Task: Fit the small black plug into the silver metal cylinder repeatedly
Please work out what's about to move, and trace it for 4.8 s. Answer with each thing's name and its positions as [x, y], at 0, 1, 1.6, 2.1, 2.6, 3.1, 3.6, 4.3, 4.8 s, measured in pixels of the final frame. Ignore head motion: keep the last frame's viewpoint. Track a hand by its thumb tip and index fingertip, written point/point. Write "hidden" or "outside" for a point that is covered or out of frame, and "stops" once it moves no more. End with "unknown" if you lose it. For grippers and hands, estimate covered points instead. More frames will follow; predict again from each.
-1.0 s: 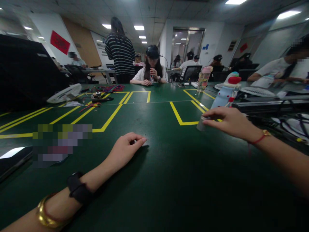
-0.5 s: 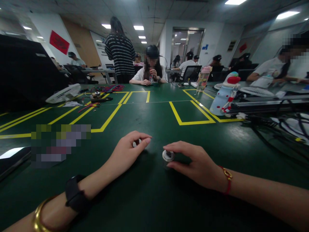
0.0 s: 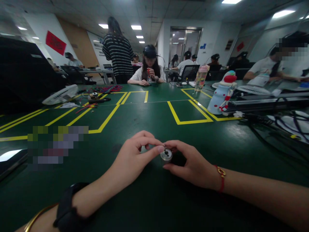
silver metal cylinder: [166, 157] hidden hidden [222, 120] [222, 120] [222, 120] [222, 120] [200, 120] [165, 159]
small black plug: [165, 149] [162, 164] hidden hidden hidden hidden hidden hidden [165, 154]
left hand: [162, 149]/[164, 148] [131, 130]/[131, 130] [131, 129]/[132, 131] [131, 130]/[132, 131] [131, 131]/[132, 131] [131, 130]/[132, 131] [131, 130]/[132, 131] [132, 130]/[132, 131] [145, 138]/[149, 136]
right hand: [169, 168]/[164, 147] [204, 120]/[209, 112] [211, 113]/[211, 115] [225, 114]/[225, 116] [227, 113]/[224, 110] [227, 113]/[224, 110] [223, 113]/[225, 110] [201, 121]/[202, 116] [168, 175]/[165, 145]

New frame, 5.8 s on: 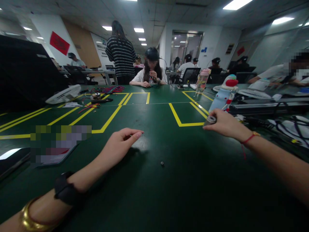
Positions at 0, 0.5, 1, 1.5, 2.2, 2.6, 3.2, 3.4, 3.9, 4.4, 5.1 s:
silver metal cylinder: [210, 121] [227, 125] [227, 125] [227, 125] [228, 124] [206, 123] [168, 158] [168, 158] [172, 155] [221, 122] [221, 123]
small black plug: [162, 163] [162, 163] hidden hidden hidden hidden [168, 153] [167, 147] [163, 162] [162, 163] hidden
left hand: [142, 135]/[144, 134] [137, 132]/[138, 133] [137, 133]/[138, 134] [137, 133]/[138, 134] [137, 133]/[139, 135] [138, 133]/[139, 135] [162, 150]/[165, 146] [165, 148]/[167, 148] [162, 160]/[163, 156] [138, 132]/[138, 134] [138, 133]/[138, 135]
right hand: [205, 129]/[210, 120] [177, 149]/[173, 141] [220, 115]/[223, 117] [230, 117]/[235, 119] [226, 125]/[232, 120] [208, 123]/[210, 118] [171, 173]/[170, 146] [171, 169]/[169, 147] [175, 162]/[171, 146] [214, 123]/[221, 115] [210, 117]/[211, 117]

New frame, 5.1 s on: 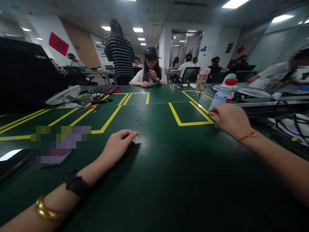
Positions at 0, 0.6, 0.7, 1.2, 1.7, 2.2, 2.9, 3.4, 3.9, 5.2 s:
silver metal cylinder: [220, 122] [220, 123] [220, 123] [220, 121] [180, 139] [169, 159] [172, 155] [217, 120] [218, 123] [202, 120]
small black plug: hidden hidden hidden hidden hidden [168, 154] [165, 161] [163, 163] hidden hidden
left hand: [138, 133]/[138, 135] [137, 133]/[137, 135] [137, 133]/[137, 135] [137, 133]/[137, 134] [138, 133]/[138, 135] [161, 151]/[164, 147] [164, 161]/[165, 155] [140, 136]/[142, 136] [141, 137]/[142, 138] [142, 137]/[143, 139]
right hand: [209, 116]/[210, 117] [222, 114]/[224, 116] [222, 115]/[224, 116] [215, 122]/[226, 117] [185, 144]/[185, 133] [172, 173]/[171, 150] [175, 163]/[169, 146] [211, 122]/[218, 115] [182, 144]/[177, 144] [201, 123]/[204, 117]

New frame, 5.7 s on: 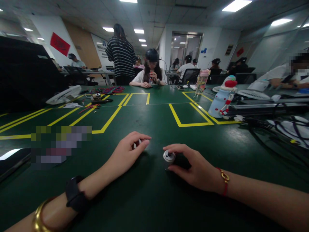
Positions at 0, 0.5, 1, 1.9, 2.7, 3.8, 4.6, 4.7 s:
silver metal cylinder: [168, 159] [171, 155] [194, 127] [221, 123] stops
small black plug: [169, 154] [161, 151] [162, 163] hidden hidden hidden hidden hidden
left hand: [149, 141]/[152, 140] [161, 153]/[161, 152] [148, 142]/[148, 141] [141, 135]/[141, 137] stops
right hand: [174, 171]/[169, 150] [174, 167]/[170, 146] [194, 131]/[193, 121] [192, 128]/[190, 129] [221, 115]/[225, 117] [222, 115]/[223, 117] stops

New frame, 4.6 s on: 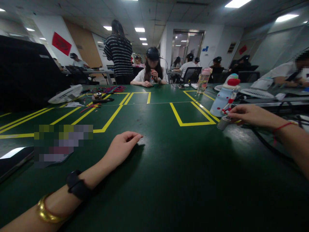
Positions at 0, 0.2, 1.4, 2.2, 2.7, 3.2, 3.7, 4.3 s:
silver metal cylinder: [224, 122] [224, 122] [195, 127] [169, 158] [177, 149] [203, 134] [222, 123] [222, 123]
small black plug: hidden hidden hidden [168, 150] [163, 165] stops
left hand: [142, 136]/[143, 138] [142, 135]/[143, 138] [142, 136]/[142, 138] [165, 148]/[168, 149] [162, 160]/[161, 153] [142, 134]/[143, 138] stops
right hand: [226, 114]/[228, 116] [226, 115]/[228, 117] [201, 130]/[198, 121] [171, 170]/[167, 145] [179, 155]/[174, 141] [208, 122]/[217, 111] [189, 134]/[187, 135] [224, 115]/[227, 117]

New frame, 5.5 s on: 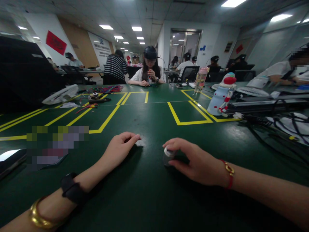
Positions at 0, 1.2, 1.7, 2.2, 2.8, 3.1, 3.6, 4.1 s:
silver metal cylinder: [168, 155] [202, 119] [213, 121] [213, 121] [213, 121] [213, 121] [207, 120] [165, 160]
small black plug: [161, 165] [161, 165] [161, 165] hidden hidden hidden hidden [165, 155]
left hand: [140, 136]/[141, 139] [144, 137]/[142, 144] [138, 132]/[139, 140] [139, 133]/[140, 141] [139, 133]/[139, 141] [138, 134]/[140, 142] [139, 133]/[140, 141] [148, 139]/[148, 141]
right hand: [175, 162]/[168, 150] [197, 123]/[204, 117] [172, 154]/[167, 140] [218, 110]/[221, 112] [217, 112]/[219, 114] [216, 114]/[219, 114] [206, 121]/[211, 115] [169, 173]/[164, 150]

